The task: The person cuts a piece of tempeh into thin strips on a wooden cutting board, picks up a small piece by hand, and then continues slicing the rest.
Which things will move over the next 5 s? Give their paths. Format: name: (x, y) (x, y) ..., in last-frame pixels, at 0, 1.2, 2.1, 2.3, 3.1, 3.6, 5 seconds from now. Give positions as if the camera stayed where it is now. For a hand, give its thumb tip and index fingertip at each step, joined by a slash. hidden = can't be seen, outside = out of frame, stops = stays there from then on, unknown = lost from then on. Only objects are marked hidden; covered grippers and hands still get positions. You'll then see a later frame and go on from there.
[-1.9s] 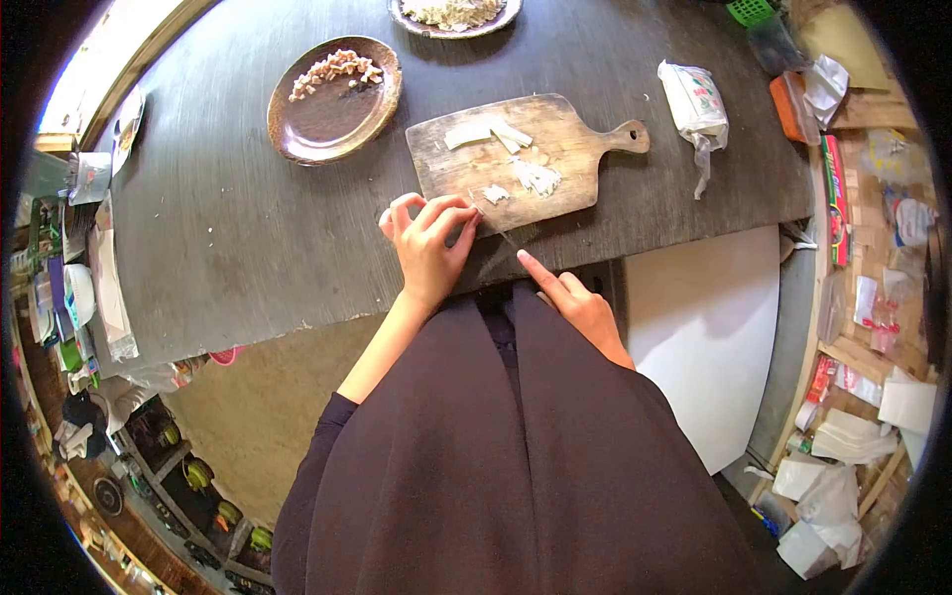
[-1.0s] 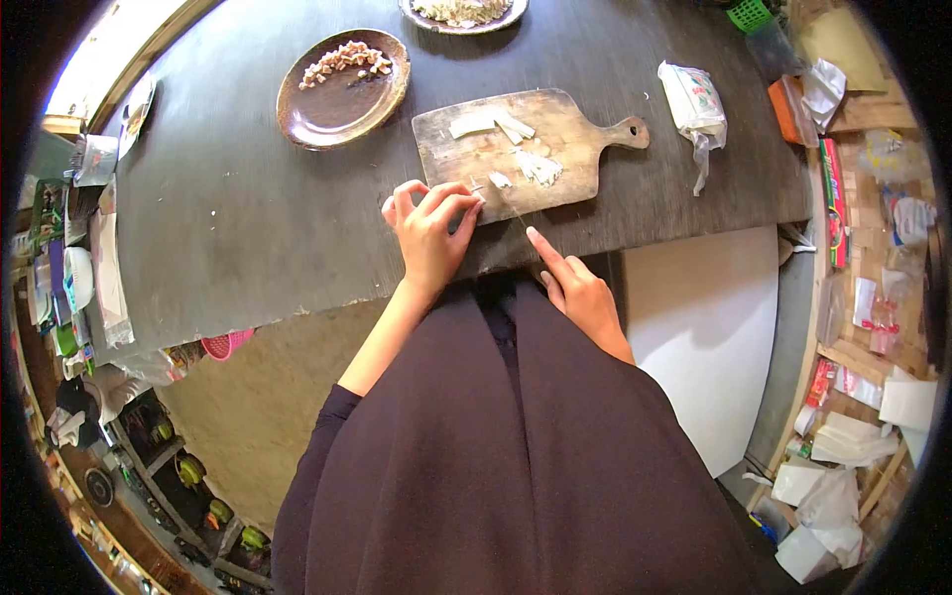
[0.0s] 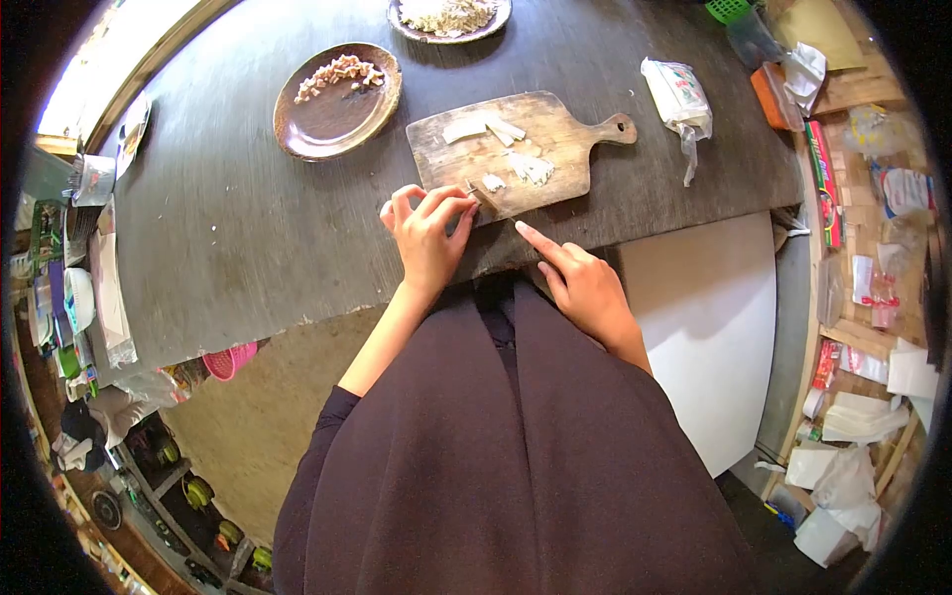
right hand: (542, 268)/(524, 223) (530, 282)/(518, 236) (530, 286)/(517, 242) (531, 286)/(517, 242) (526, 281)/(512, 236) (532, 287)/(520, 242) (530, 284)/(516, 235)

